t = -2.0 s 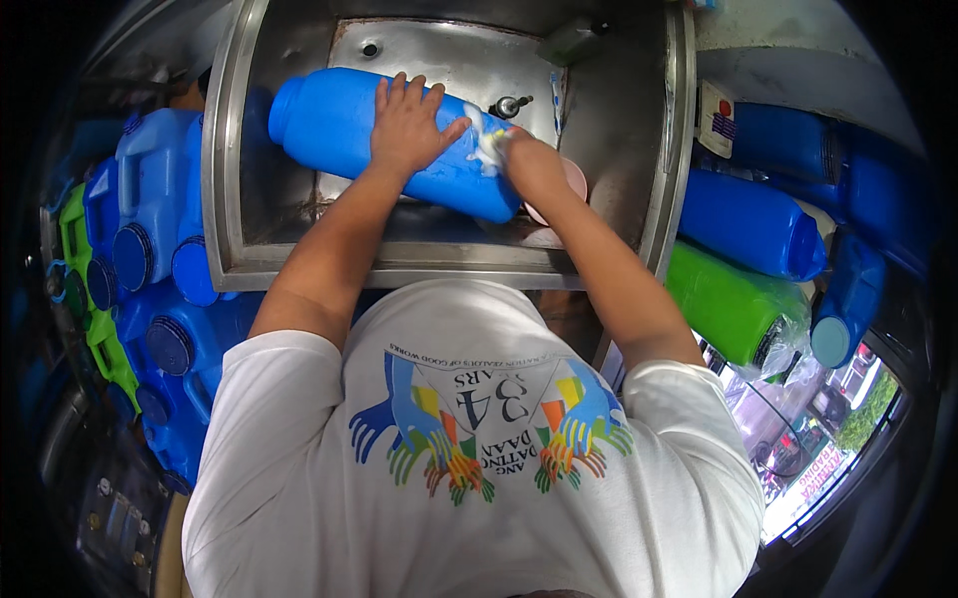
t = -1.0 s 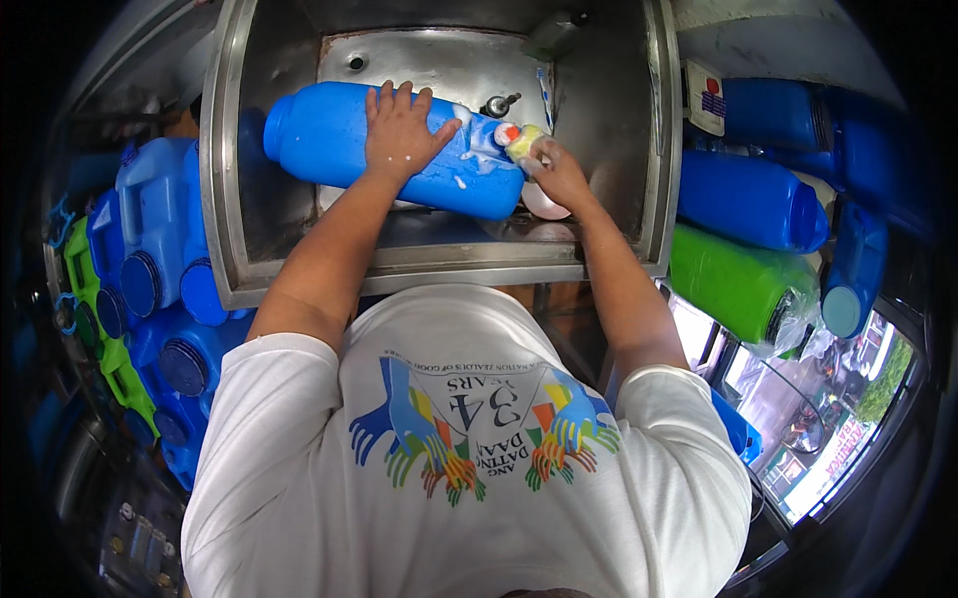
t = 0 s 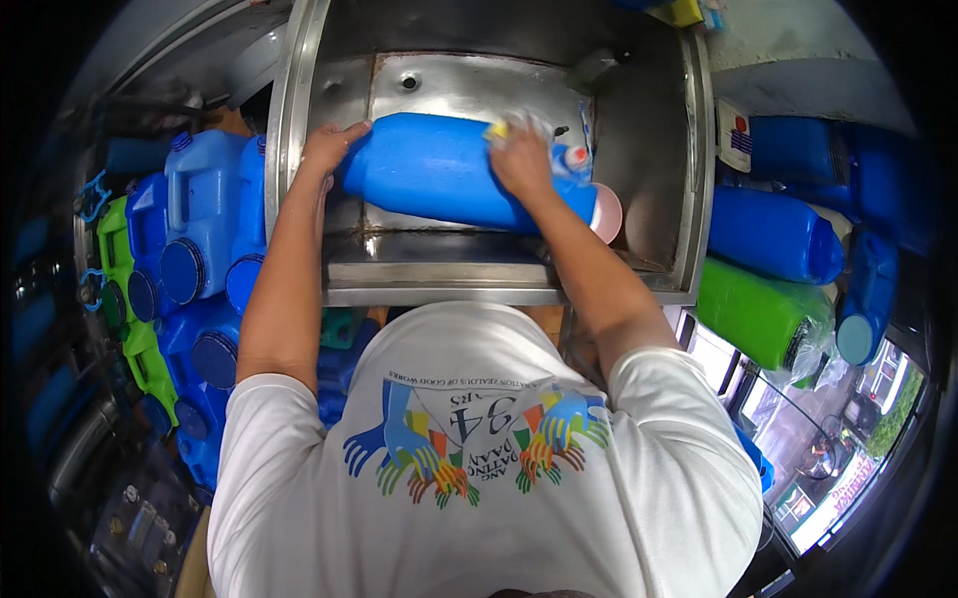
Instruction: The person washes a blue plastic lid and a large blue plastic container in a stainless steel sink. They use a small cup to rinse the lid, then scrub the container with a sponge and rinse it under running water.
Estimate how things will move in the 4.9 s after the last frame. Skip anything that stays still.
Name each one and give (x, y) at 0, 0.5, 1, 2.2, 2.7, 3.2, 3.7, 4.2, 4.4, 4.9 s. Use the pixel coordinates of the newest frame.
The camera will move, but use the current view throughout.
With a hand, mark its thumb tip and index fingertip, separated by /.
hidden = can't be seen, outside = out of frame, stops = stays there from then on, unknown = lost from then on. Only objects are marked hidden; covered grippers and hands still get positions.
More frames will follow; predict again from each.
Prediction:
large blue plastic container: (461, 173) (467, 187) (477, 176) (478, 153) (477, 162) (476, 150) (450, 121) (420, 86) (413, 84) (405, 89)
yellow and green sponge: (500, 133) (376, 140) (492, 138) (613, 180) (443, 51) (592, 183) (445, 51) (468, 118) (515, 71) (477, 19)
left hand: (365, 120)/(348, 128) (373, 171)/(387, 157) (380, 133)/(396, 132) (416, 65)/(424, 79) (411, 45)/(437, 69) (414, 50)/(424, 76) (464, 153)/(440, 129) (388, 111)/(379, 107) (387, 110)/(373, 112) (387, 112)/(370, 114)
right hand: (483, 151)/(489, 130) (396, 146)/(404, 127) (488, 153)/(500, 130) (610, 171)/(608, 169) (434, 55)/(446, 55) (585, 178)/(588, 178) (448, 59)/(448, 51) (470, 121)/(470, 102) (495, 72)/(493, 70) (477, 39)/(471, 36)

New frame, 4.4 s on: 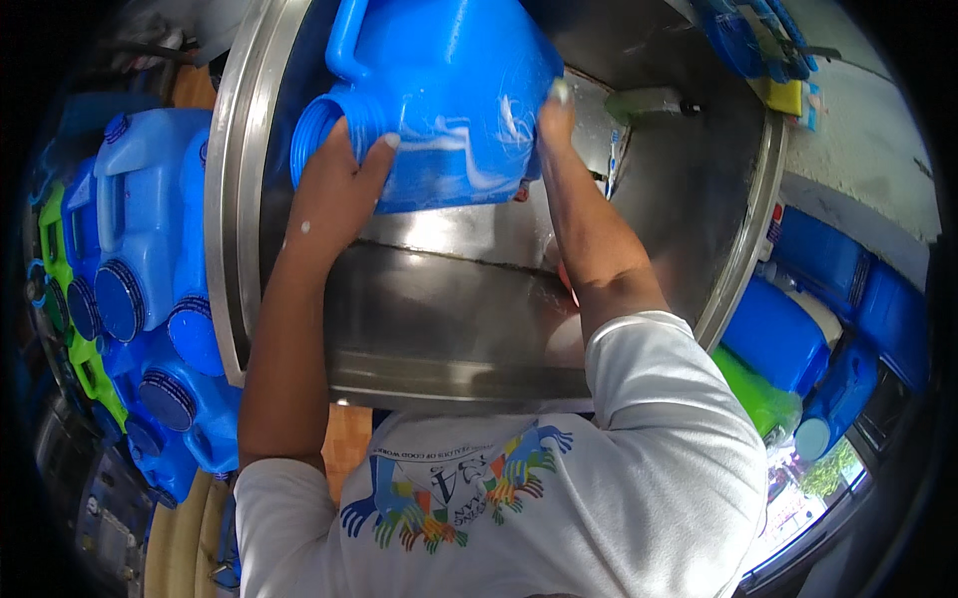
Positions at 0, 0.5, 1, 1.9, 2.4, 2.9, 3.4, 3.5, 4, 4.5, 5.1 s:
large blue plastic container: (437, 102) (423, 107) (433, 110) (425, 86) (434, 111) (474, 140) (480, 153) (477, 150) (484, 141) (497, 159) (483, 147)
yellow and green sponge: (560, 93) (535, 14) (454, 39) (540, 103) (424, 79) (536, 125) (492, 167) (489, 193) (421, 219) (550, 141) (605, 110)
left hand: (391, 138)/(369, 128) (391, 143)/(365, 131) (390, 138)/(372, 128) (417, 172)/(366, 125) (423, 201)/(389, 156) (443, 242)/(437, 183) (421, 170)/(438, 120) (417, 167)/(437, 118) (401, 139)/(426, 92) (411, 159)/(437, 110) (553, 136)/(546, 87)
right hand: (536, 88)/(531, 82) (526, 41)/(520, 34) (466, 68)/(472, 44) (525, 74)/(531, 50) (444, 110)/(440, 75) (535, 145)/(548, 115) (475, 209)/(479, 177) (484, 217)/(478, 177) (448, 263)/(425, 243) (520, 170)/(508, 145) (594, 166)/(598, 135)

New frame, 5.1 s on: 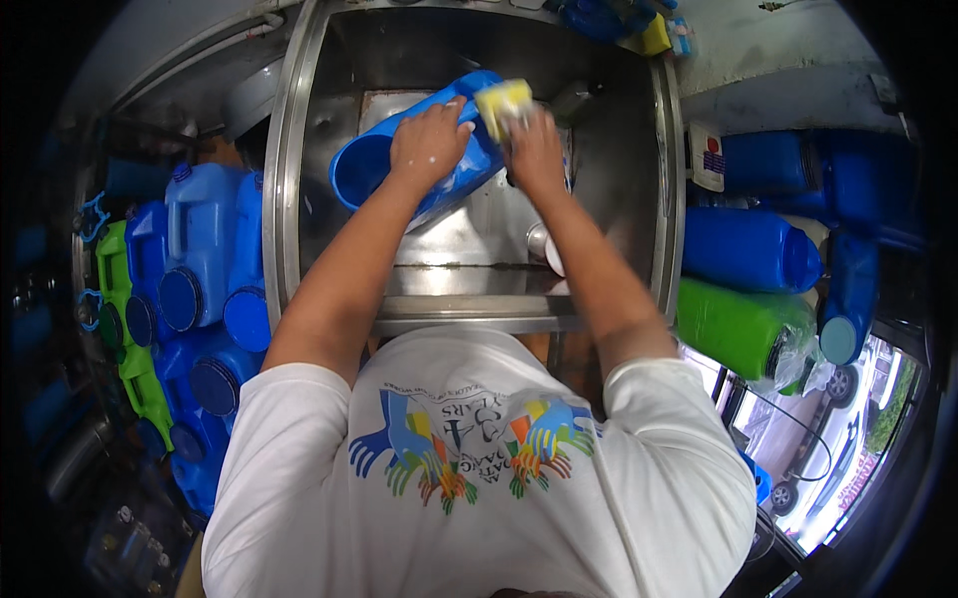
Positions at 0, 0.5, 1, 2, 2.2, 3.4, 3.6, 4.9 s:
large blue plastic container: (431, 149) (433, 153) (439, 154) (429, 184) (430, 185) (424, 163) (434, 150) (428, 153)
yellow and green sponge: (504, 105) (494, 111) (530, 129) (455, 125) (445, 127) (525, 143) (461, 85) (495, 62)
left hand: (470, 129)/(460, 103) (459, 135)/(459, 104) (461, 143)/(460, 113) (429, 182)/(393, 129) (405, 220)/(389, 204) (449, 155)/(437, 124) (391, 180)/(377, 153) (375, 214)/(360, 191)
right hand: (512, 144)/(506, 122) (505, 125)/(505, 102) (527, 124)/(523, 115) (461, 134)/(458, 120) (450, 133)/(449, 124) (528, 125)/(525, 120) (461, 103)/(463, 88) (491, 69)/(487, 69)

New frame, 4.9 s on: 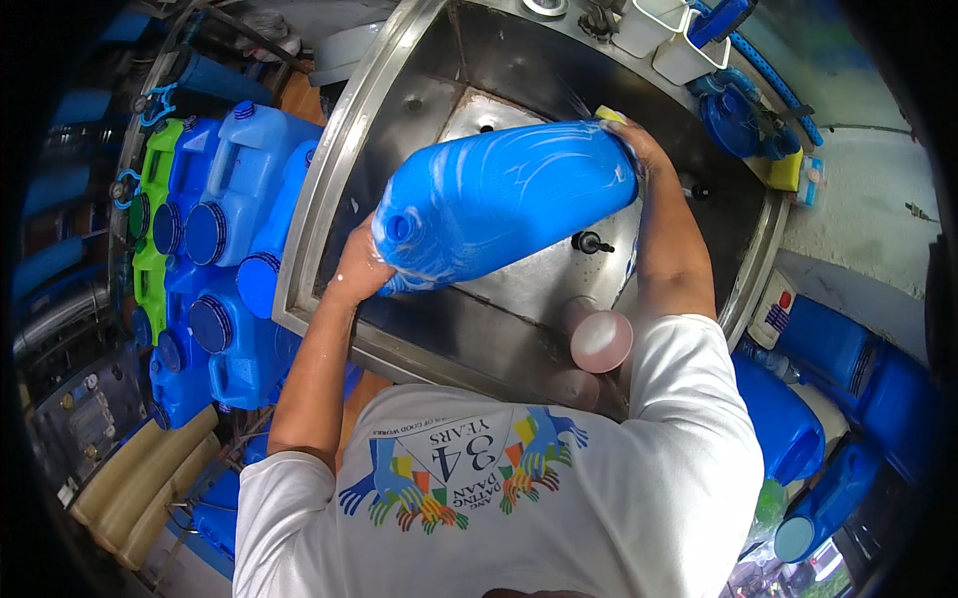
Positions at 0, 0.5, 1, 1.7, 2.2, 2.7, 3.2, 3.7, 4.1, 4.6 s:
large blue plastic container: (494, 202) (520, 252) (490, 194) (478, 175) (474, 157) (463, 156) (469, 153) (465, 151) (514, 190) (527, 205)
yellow and green sponge: (611, 118) (632, 215) (526, 273) (577, 178) (559, 142) (534, 95) (495, 120) (445, 156) (518, 213) (632, 329)
left hand: (413, 247)/(408, 214) (446, 226)/(466, 185) (447, 231)/(478, 210) (423, 156)/(407, 130) (426, 163)/(411, 128) (429, 164)/(413, 129) (432, 163)/(415, 129) (444, 165)/(431, 128) (513, 212)/(506, 167) (521, 97)/(514, 55)
right hand: (603, 125)/(600, 120) (631, 193)/(617, 187) (522, 271)/(514, 236) (576, 173)/(578, 171) (578, 199)/(561, 199) (546, 119)/(548, 104) (579, 165)/(568, 162) (487, 187)/(475, 160) (525, 229)/(523, 216) (632, 338)/(640, 323)

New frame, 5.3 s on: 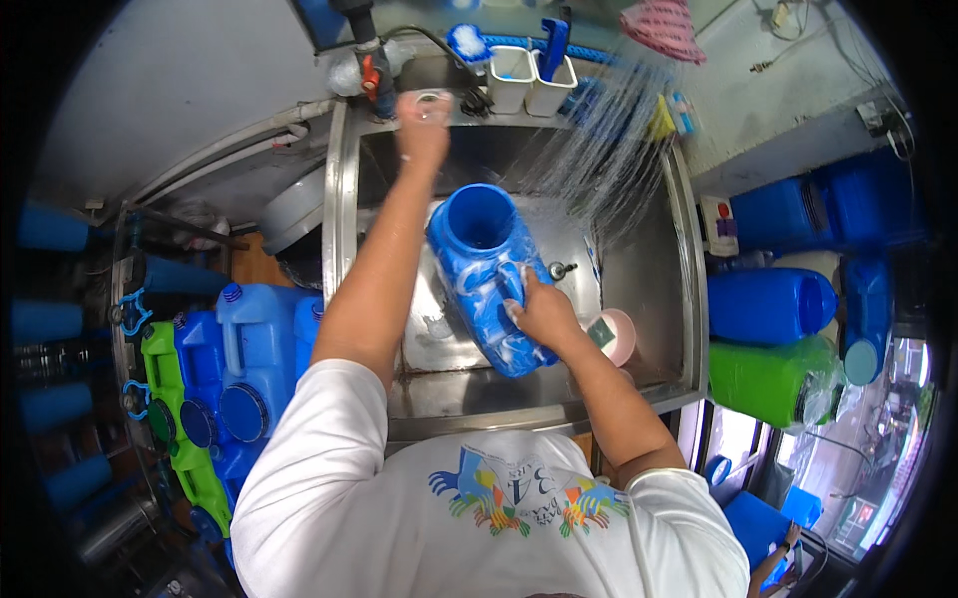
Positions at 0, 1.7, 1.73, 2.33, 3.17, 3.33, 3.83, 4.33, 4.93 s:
large blue plastic container: (494, 281) (492, 262) (492, 262) (511, 253) (528, 273) (523, 268) (529, 279) stops
left hand: (447, 98)/(421, 99) (529, 210)/(520, 197) (525, 231)/(517, 218) (509, 202)/(513, 217) (500, 168)/(502, 191) (514, 181)/(500, 169) (526, 203)/(503, 177) (544, 232)/(509, 185) (537, 240)/(493, 186)
right hand: (510, 306)/(529, 268) (495, 183)/(493, 182) (497, 193)/(497, 189) (531, 284)/(529, 244) (526, 244)/(531, 208) (522, 209)/(529, 183) (523, 195)/(529, 171) (529, 190)/(535, 174) (515, 193)/(517, 173)

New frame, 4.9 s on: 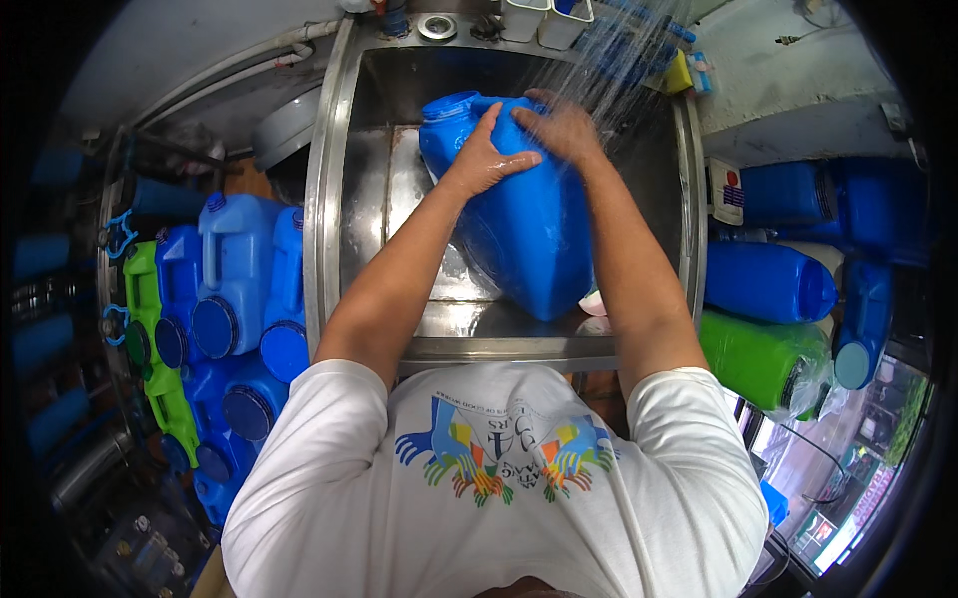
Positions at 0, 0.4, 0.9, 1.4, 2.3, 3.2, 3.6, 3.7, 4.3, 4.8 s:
large blue plastic container: (516, 202) (519, 203) (519, 203) (530, 202) (526, 198) (536, 209) (536, 191) (518, 206) (526, 199) (529, 214)
left hand: (535, 161)/(496, 106) (534, 176)/(509, 104) (514, 133)/(508, 105) (513, 130)/(511, 110) (528, 205)/(495, 132) (519, 142)/(508, 107) (554, 140)/(535, 103) (556, 135)/(529, 104) (553, 138)/(546, 106) (559, 140)/(548, 125)
right hand: (517, 113)/(522, 96) (513, 124)/(514, 101) (517, 122)/(523, 113) (529, 137)/(542, 113) (576, 154)/(568, 136) (518, 123)/(523, 112) (530, 178)/(550, 160) (521, 204)/(539, 182) (528, 201)/(546, 173) (546, 211)/(562, 184)

